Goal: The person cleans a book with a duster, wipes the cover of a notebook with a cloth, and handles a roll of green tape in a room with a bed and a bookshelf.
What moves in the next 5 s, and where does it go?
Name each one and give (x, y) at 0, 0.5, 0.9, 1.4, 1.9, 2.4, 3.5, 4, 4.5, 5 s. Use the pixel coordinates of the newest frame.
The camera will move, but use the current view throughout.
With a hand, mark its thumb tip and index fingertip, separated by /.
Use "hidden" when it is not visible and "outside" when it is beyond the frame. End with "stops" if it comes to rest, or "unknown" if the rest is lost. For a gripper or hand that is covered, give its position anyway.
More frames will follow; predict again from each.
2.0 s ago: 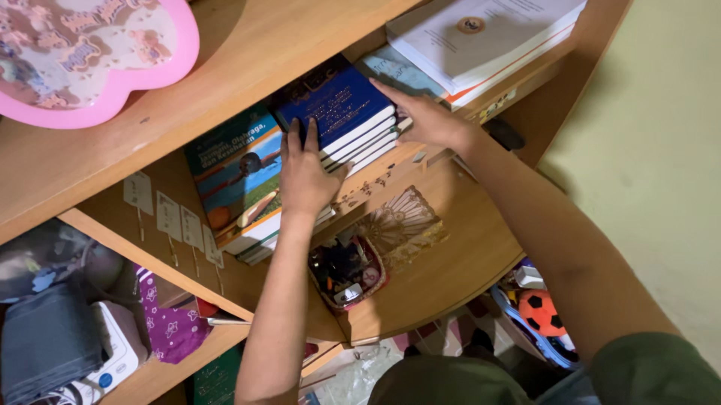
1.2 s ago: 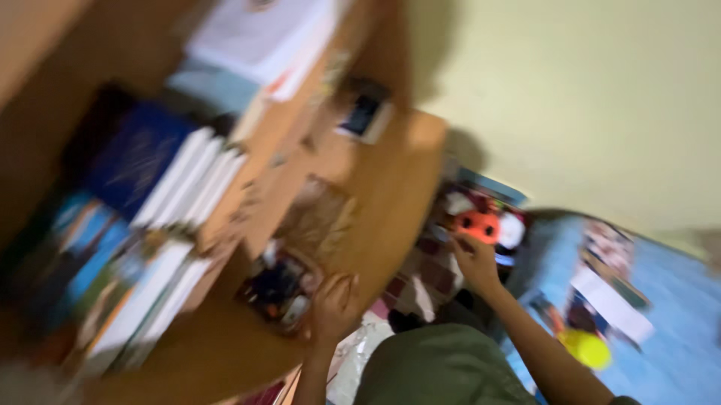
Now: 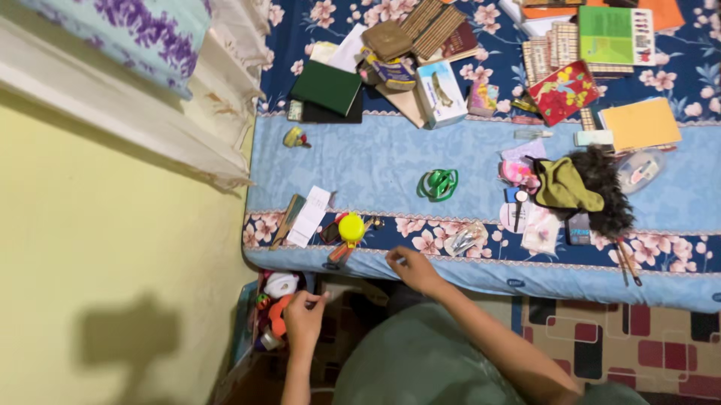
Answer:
green hardcover book with gold lettering: (327, 87) (327, 87) (327, 87) (335, 83) (336, 88) (366, 126) (506, 132) (543, 111) (564, 104) (568, 118)
dark feather duster: (605, 194) (605, 194) (605, 194) (605, 194) (605, 194) (605, 194) (628, 180) (522, 181) (473, 201) (523, 162)
left hand: (325, 295)/(315, 301) (348, 260)/(346, 267) (350, 182)/(350, 188) (335, 107)/(329, 126) (333, 123)/(333, 124) (357, 160)/(359, 161) (449, 174)/(451, 179) (478, 143)/(487, 144) (476, 144)/(479, 151) (489, 142)/(489, 147)
right hand: (389, 263)/(389, 259) (404, 233)/(402, 236) (410, 192)/(406, 196) (416, 200)/(414, 203) (411, 205)/(409, 210) (435, 224)/(432, 225) (617, 237)/(624, 228) (581, 248)/(582, 230) (575, 263)/(573, 239) (579, 242)/(581, 222)

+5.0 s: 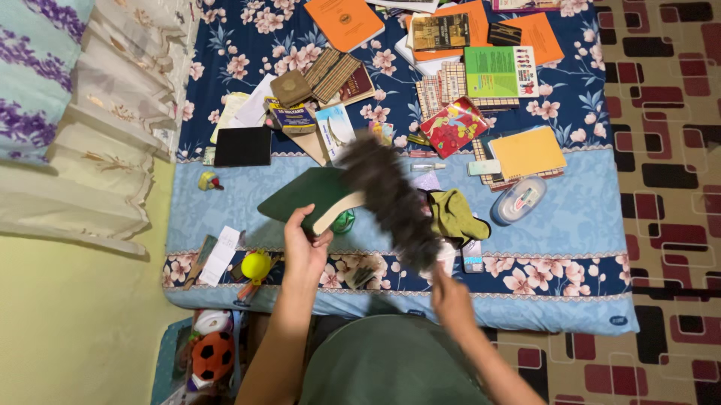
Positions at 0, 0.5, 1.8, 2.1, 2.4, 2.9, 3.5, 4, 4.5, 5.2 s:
green hardcover book with gold lettering: (310, 200) (291, 205) (386, 238) (375, 227) (325, 234) (339, 202) (367, 223) (380, 241) (396, 213) (338, 234)
dark feather duster: (391, 205) (363, 220) (402, 141) (443, 163) (367, 213) (420, 179) (471, 159) (411, 170) (472, 161) (402, 213)
left hand: (309, 205)/(312, 209) (310, 212)/(315, 211) (371, 258)/(366, 246) (358, 246)/(361, 221) (331, 227)/(332, 209) (321, 228)/(323, 205) (352, 248)/(348, 220) (361, 270)/(382, 253) (392, 270)/(404, 224) (334, 243)/(334, 222)
right hand: (429, 282)/(429, 263) (415, 292)/(414, 274) (408, 262)/(406, 248) (461, 264)/(479, 234) (437, 304)/(434, 280) (455, 278)/(457, 256) (443, 258)/(454, 221) (424, 252)/(414, 251) (410, 251)/(404, 244) (461, 304)/(450, 273)

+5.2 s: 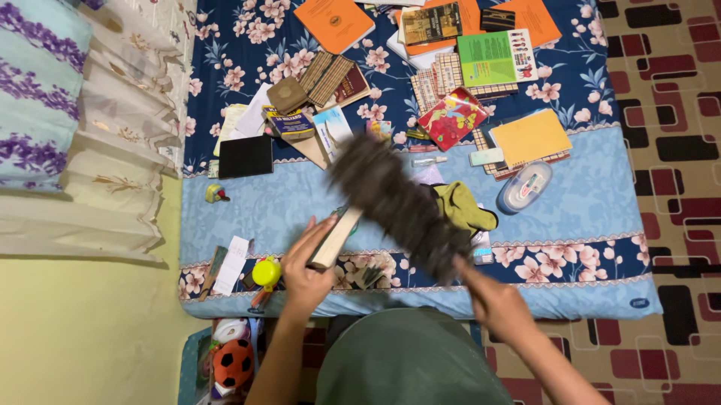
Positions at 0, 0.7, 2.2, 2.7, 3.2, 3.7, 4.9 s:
green hardcover book with gold lettering: (336, 236) (364, 183) (402, 253) (369, 189) (331, 185) (315, 215) (314, 223)
dark feather duster: (400, 209) (357, 256) (438, 120) (369, 248) (367, 249) (425, 169) (391, 201)
left hand: (333, 246)/(331, 224) (329, 248)/(323, 232) (392, 261)/(387, 244) (347, 229)/(340, 213) (320, 237)/(318, 221) (322, 236)/(313, 214) (314, 233)/(301, 214)
right hand: (469, 296)/(455, 266) (461, 310)/(444, 291) (427, 259)/(426, 245) (463, 314)/(447, 288) (461, 303)/(441, 278) (476, 262)/(472, 236) (451, 285)/(440, 259)

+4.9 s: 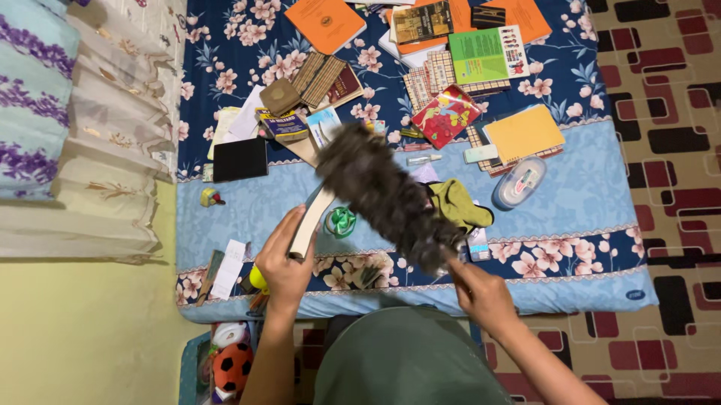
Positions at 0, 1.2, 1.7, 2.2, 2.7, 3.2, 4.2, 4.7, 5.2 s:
green hardcover book with gold lettering: (312, 222) (381, 277) (325, 283) (235, 371) outside outside outside outside outside
dark feather duster: (389, 199) (619, 183) stops
left hand: (313, 232)/(299, 214) (363, 302)/(393, 287) (280, 320)/(264, 296) outside outside outside outside outside outside
right hand: (453, 283)/(441, 257) (405, 251)/(387, 256) (345, 281)/(331, 242) (266, 339)/(234, 321) outside outside outside outside outside

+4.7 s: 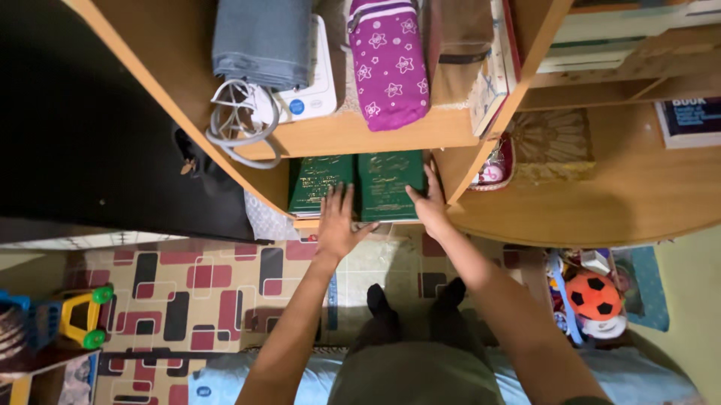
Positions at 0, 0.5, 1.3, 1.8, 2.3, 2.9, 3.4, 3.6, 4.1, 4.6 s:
green hardcover book with gold lettering: (391, 185) (391, 193) (395, 201) (376, 215) (376, 215) hidden hidden hidden hidden hidden
left hand: (377, 227)/(352, 184) (370, 227)/(349, 198) (376, 245)/(357, 213) (366, 340)/(372, 329) (407, 370)/(411, 366) outside outside outside outside outside
right hand: (408, 188)/(425, 165) (407, 185)/(421, 166) (408, 234)/(418, 191) (475, 319)/(479, 306) outside outside outside outside outside outside

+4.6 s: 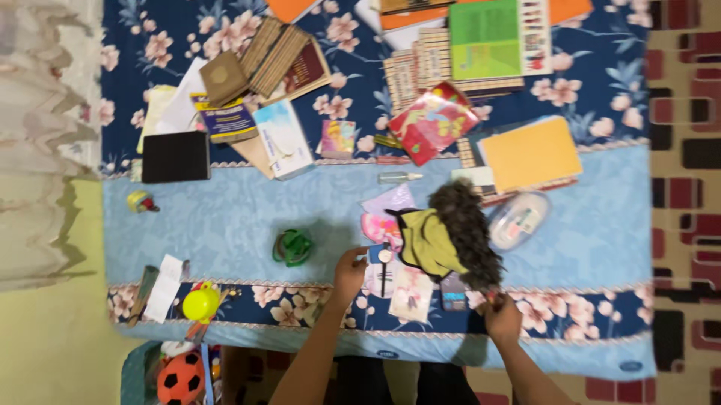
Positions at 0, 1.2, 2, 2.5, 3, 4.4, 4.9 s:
dark feather duster: (467, 234) (438, 150) (462, 142) stops
black notebook: (176, 156) (185, 157) (242, 240) (298, 386) outside hidden hidden
yellow-green cloth: (429, 242) (429, 242) (440, 225) (545, 315) outside outside outside
left hand: (365, 257)/(365, 246) (207, 172)/(215, 180) (250, 280)/(254, 275) (322, 376)/(331, 353) outside outside outside
right hand: (482, 293)/(495, 287) (452, 215)/(461, 216) (458, 237)/(467, 233) (558, 310)/(562, 279) outside outside outside

